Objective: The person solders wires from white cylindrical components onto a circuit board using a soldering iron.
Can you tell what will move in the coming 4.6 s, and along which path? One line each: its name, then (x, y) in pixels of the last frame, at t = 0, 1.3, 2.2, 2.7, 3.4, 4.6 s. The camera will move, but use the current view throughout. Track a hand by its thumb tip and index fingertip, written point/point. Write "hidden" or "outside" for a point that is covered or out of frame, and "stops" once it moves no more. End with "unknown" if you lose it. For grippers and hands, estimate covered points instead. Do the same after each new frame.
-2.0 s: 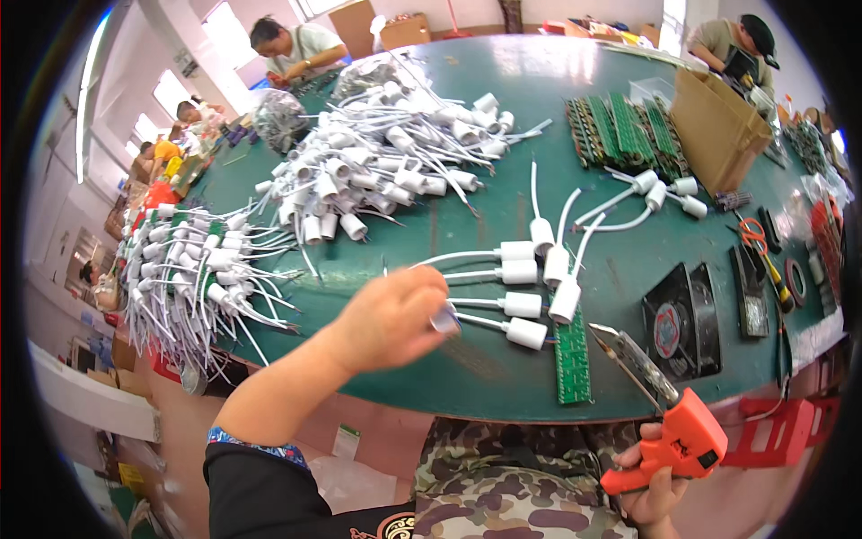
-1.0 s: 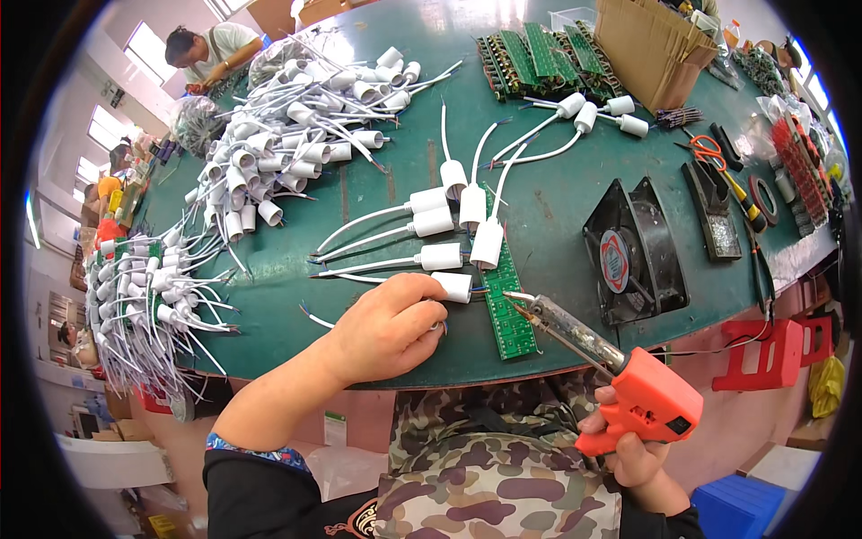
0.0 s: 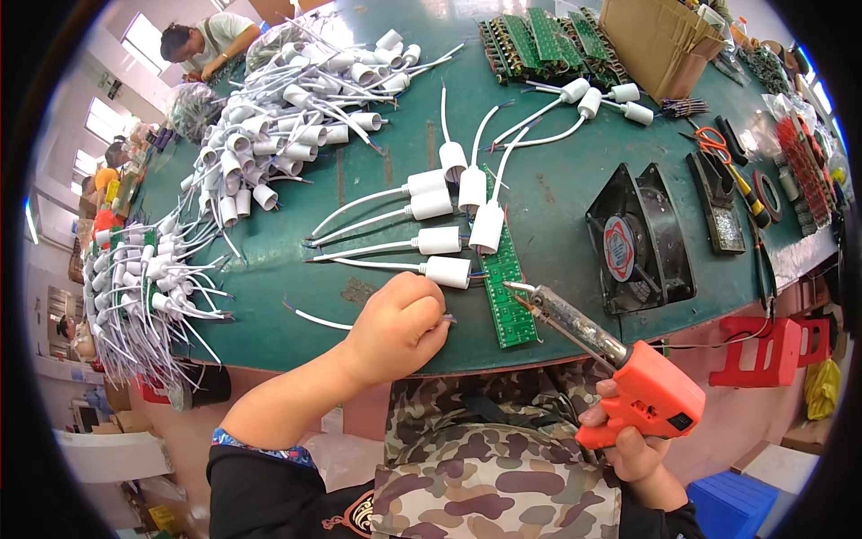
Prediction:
orange soldering gun: (646, 385) (644, 381) (647, 380) (630, 374) (609, 383) (613, 389)
white lamp socket with wire: (428, 321) (426, 320) (443, 301) stops
left hand: (440, 321)/(430, 325) (437, 322)/(443, 315) (465, 298)/(478, 291) (467, 308)/(481, 296) stops
right hand: (623, 439)/(612, 380) (618, 438)/(614, 373) (626, 427)/(608, 375) (614, 420)/(603, 376) (584, 419)/(584, 388) (584, 422)/(591, 395)

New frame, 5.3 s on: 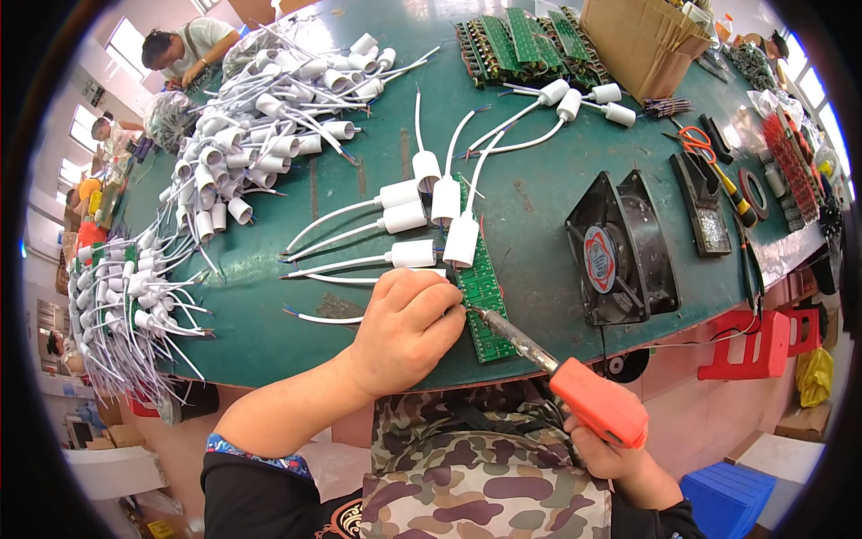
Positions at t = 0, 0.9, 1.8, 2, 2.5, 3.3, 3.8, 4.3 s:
orange soldering gun: (590, 396) (613, 405) (632, 408) (667, 404) (695, 391) (669, 407) (637, 424) (599, 419)
white lamp socket with wire: (422, 313) (421, 313) (433, 312) (445, 311) (470, 287) stops
white lamp socket with wire: (240, 210) (240, 210) (240, 210) (240, 210) (240, 210) (355, 256) (428, 337) (434, 327)
left hand: (449, 330)/(457, 312) (453, 329)/(461, 316) (410, 331)/(424, 299) (428, 328)/(437, 304) (408, 274)/(430, 253) (345, 282)/(370, 245) (436, 343)/(440, 329) (449, 337)/(457, 329)
right hand: (576, 423)/(572, 403) (576, 441)/(591, 405) (591, 442)/(595, 424) (632, 433)/(630, 409) (640, 399)/(637, 353) (638, 444)/(637, 394) (592, 452)/(592, 433) (583, 442)/(579, 435)

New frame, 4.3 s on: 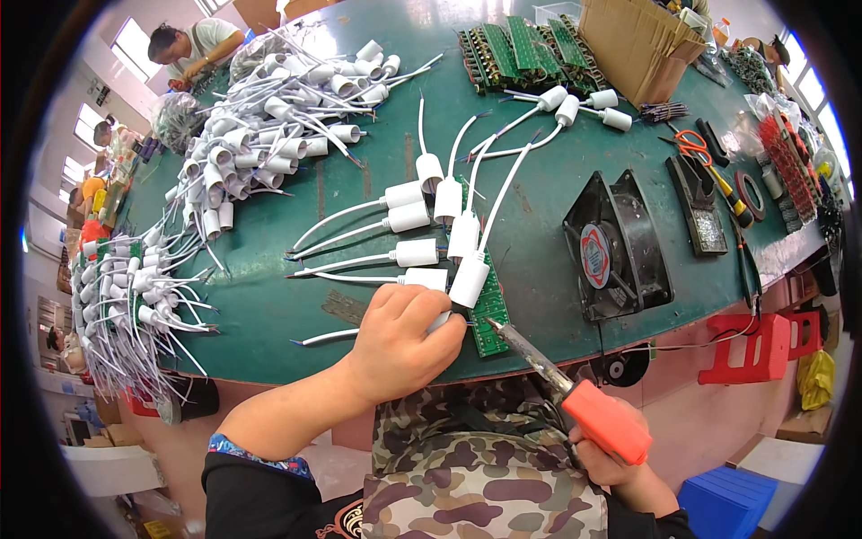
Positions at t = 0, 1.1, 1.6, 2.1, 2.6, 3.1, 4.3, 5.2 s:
orange soldering gun: (598, 415) (593, 409) (590, 404) (589, 406) (613, 412) (610, 415) (594, 410) (630, 409)
right hand: (582, 438)/(578, 431) (575, 433)/(574, 424) (558, 434)/(584, 394) (562, 433)/(588, 394) (580, 441)/(588, 415) (577, 447)/(587, 417) (567, 438)/(590, 398) (591, 440)/(588, 435)

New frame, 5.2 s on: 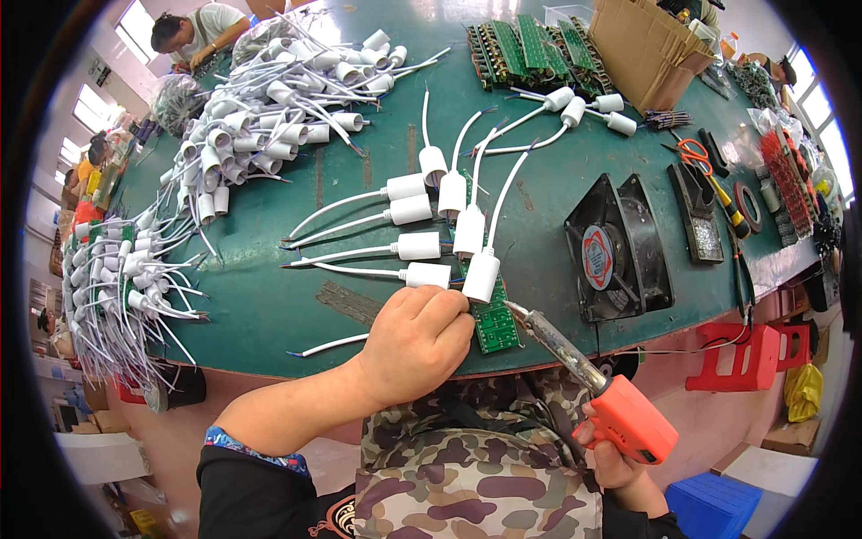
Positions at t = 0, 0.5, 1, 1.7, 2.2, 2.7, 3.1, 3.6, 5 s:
orange soldering gun: (624, 412) (630, 394) (623, 395) (630, 408) (623, 415) (618, 415) (618, 417) (617, 414) (582, 409)
white lamp socket with wire: (435, 326) (434, 294) (424, 297) (424, 297) (424, 297) (424, 297) (424, 297) (424, 297) hidden
white lamp socket with wire: (294, 133) (294, 133) (312, 131) (331, 189) (414, 329) (415, 332) (414, 332) (412, 342) (423, 325)
left hand: (455, 333)/(463, 324) (433, 314)/(456, 291) (316, 157)/(321, 135) (317, 203)/(344, 152) (421, 340)/(427, 321) (430, 334)/(431, 319) (431, 339)/(427, 336) (429, 348)/(430, 337) (446, 333)/(452, 330)
right hand: (584, 441)/(581, 437) (608, 428)/(602, 392) (592, 432)/(600, 383) (600, 443)/(600, 397) (586, 442)/(581, 436) (582, 441)/(578, 434) (581, 441)/(579, 434) (579, 443)/(586, 417) (555, 437)/(578, 402)

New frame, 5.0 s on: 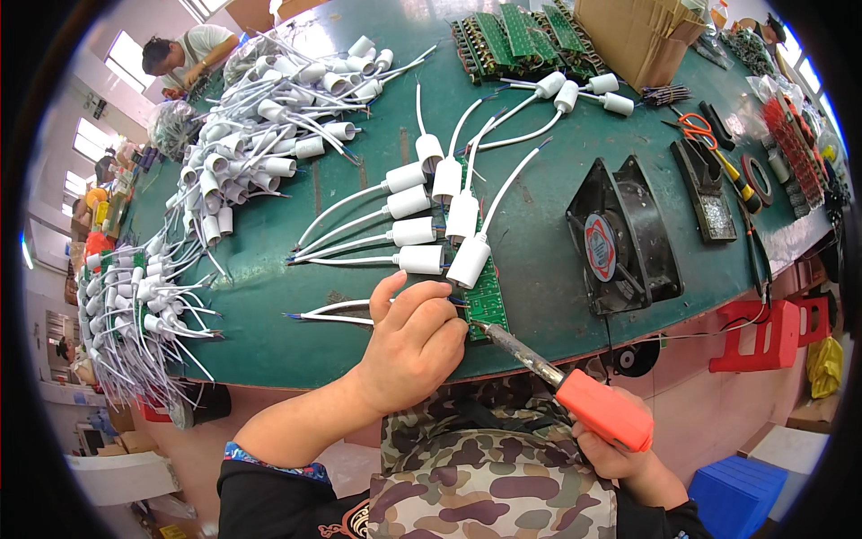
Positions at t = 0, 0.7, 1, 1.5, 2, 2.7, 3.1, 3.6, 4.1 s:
orange soldering gun: (597, 404) (594, 406) (621, 409) (611, 406) (610, 406) (593, 409) (591, 409) (604, 410) (594, 409)
right hand: (571, 434)/(592, 397) (569, 435)/(592, 396) (583, 440)/(592, 414) (580, 443)/(599, 404) (584, 437)/(600, 407) (571, 437)/(593, 397) (572, 436)/(593, 397) (585, 435)/(583, 418) (570, 438)/(591, 398)

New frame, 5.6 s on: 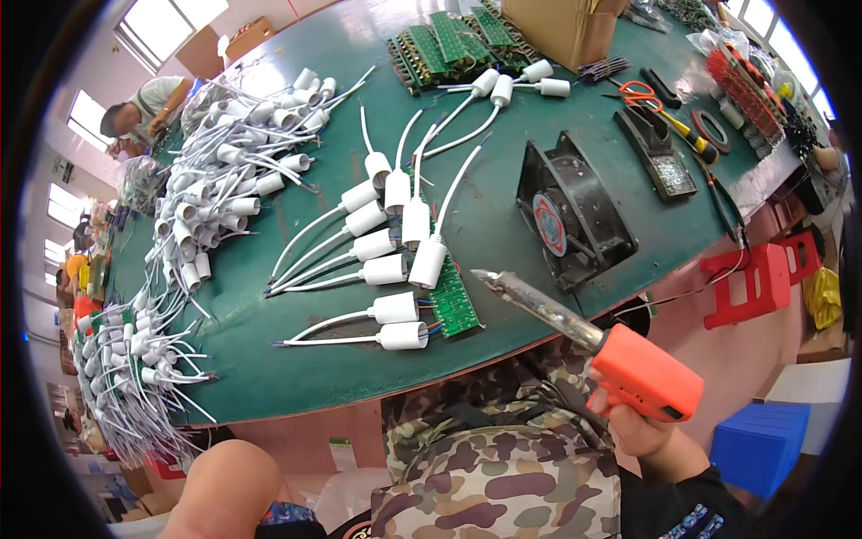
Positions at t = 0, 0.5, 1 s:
orange soldering gun: (633, 368) (650, 368) (656, 365)
right hand: (602, 406)/(599, 400) (615, 431)/(606, 372) (614, 410)/(606, 383)

